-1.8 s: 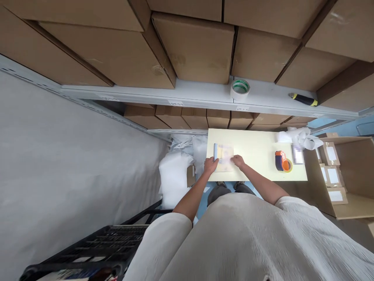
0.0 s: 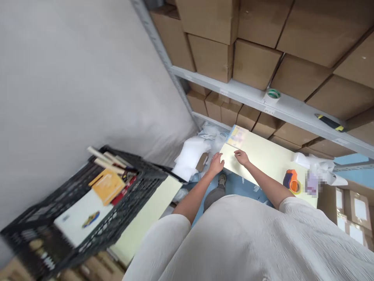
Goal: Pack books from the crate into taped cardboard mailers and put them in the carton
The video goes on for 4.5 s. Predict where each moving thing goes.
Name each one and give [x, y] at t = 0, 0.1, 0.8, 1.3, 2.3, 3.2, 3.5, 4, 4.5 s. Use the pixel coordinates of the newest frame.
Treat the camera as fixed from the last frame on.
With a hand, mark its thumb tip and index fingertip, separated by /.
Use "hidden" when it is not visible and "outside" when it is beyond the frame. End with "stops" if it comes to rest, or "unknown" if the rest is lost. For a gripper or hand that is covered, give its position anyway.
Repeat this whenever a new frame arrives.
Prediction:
small cardboard mailer box with white labels: hidden hidden outside outside outside [76, 254] [175, 194] [247, 170] [260, 159]
left hand: [222, 161]/[223, 154] [219, 169]/[219, 162] [163, 257]/[158, 245] outside outside outside [167, 243]/[169, 232] [228, 193]/[232, 188] [240, 164]/[244, 164]
right hand: [235, 155]/[234, 154] [231, 161]/[229, 160] [169, 233]/[167, 232] outside outside [136, 264]/[127, 254] [213, 218]/[207, 208] [265, 198]/[261, 190] [266, 181]/[264, 176]

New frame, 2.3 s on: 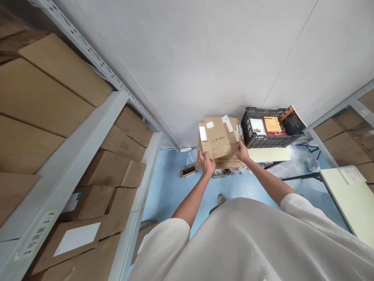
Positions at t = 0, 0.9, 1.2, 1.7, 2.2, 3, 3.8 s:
small cardboard mailer box with white labels: [219, 138] [274, 133] [316, 154] [360, 193] [366, 201] [355, 202] [351, 198]
left hand: [212, 160]/[209, 152] [261, 155]/[265, 149] [297, 169]/[302, 165] [333, 189]/[338, 190] [342, 186]/[346, 189] [340, 191]/[343, 193] [342, 194]/[344, 191]
right hand: [237, 149]/[234, 144] [292, 159]/[291, 152] [332, 186]/[331, 178] [366, 224]/[363, 216] [363, 220]/[358, 215] [365, 215]/[363, 213] [368, 211]/[370, 209]

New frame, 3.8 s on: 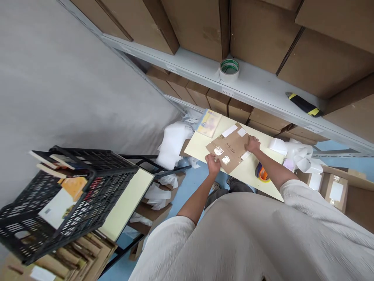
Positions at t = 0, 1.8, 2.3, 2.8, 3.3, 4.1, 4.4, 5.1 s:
small cardboard mailer box with white labels: [230, 148] [235, 142] [232, 142] [231, 142] [230, 142] [231, 146] [229, 148] [233, 149]
right hand: [245, 144]/[248, 137] [255, 148]/[253, 148] [253, 149]/[250, 152] [246, 148]/[253, 146] [248, 147]/[249, 138] [240, 149]/[246, 147] unknown

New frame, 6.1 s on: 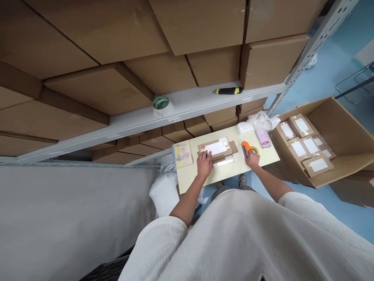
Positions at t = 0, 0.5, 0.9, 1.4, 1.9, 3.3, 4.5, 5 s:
small cardboard mailer box with white labels: [217, 151] [216, 151] [214, 155] [213, 154] [213, 154] [212, 156] stops
orange and blue tape dispenser: [249, 150] [239, 138] [209, 146] [215, 142] [211, 144] [206, 144] stops
right hand: [246, 157]/[247, 153] [246, 141]/[243, 139] [219, 142]/[218, 143] [226, 149]/[226, 141] [222, 150]/[222, 142] stops

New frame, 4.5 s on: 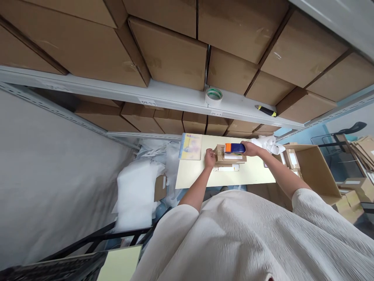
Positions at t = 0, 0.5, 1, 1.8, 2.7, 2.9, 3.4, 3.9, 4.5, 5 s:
orange and blue tape dispenser: [235, 148] [236, 148] [236, 148] [239, 151] [260, 155] [255, 155] [252, 155] [254, 156] [259, 161] [261, 164]
left hand: [215, 154]/[213, 149] [216, 156]/[217, 153] [219, 158]/[221, 157] [223, 161]/[224, 150] [222, 161]/[222, 148] [222, 161]/[222, 149] [222, 162]/[222, 149] [223, 161]/[222, 148] [223, 161]/[223, 149] [230, 153]/[218, 142]
right hand: [242, 154]/[241, 149] [241, 155]/[241, 149] [241, 155]/[241, 149] [247, 158]/[243, 151] [266, 161]/[260, 154] [260, 161]/[255, 154] [253, 160]/[252, 154] [251, 164]/[254, 158] [257, 165]/[258, 164] [240, 153]/[247, 149]

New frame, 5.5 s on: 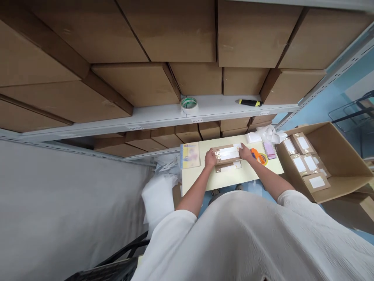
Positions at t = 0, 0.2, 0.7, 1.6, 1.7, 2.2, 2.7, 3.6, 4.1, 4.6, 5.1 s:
yellow book with blue spine: [190, 155] [190, 155] [190, 155] [190, 155] [190, 155] [190, 155] [190, 155] [191, 154] [192, 155] [205, 150] [222, 145]
left hand: [215, 150]/[213, 146] [212, 146]/[209, 141] [217, 165]/[210, 157] unknown
right hand: [237, 149]/[240, 144] [238, 143]/[241, 136] [239, 157]/[240, 154] [243, 149]/[243, 145] [243, 148]/[243, 143] [235, 150]/[232, 144] [230, 162]/[227, 143] [231, 162]/[228, 143] [231, 163]/[228, 143] [231, 162]/[228, 144] [232, 161]/[234, 142]

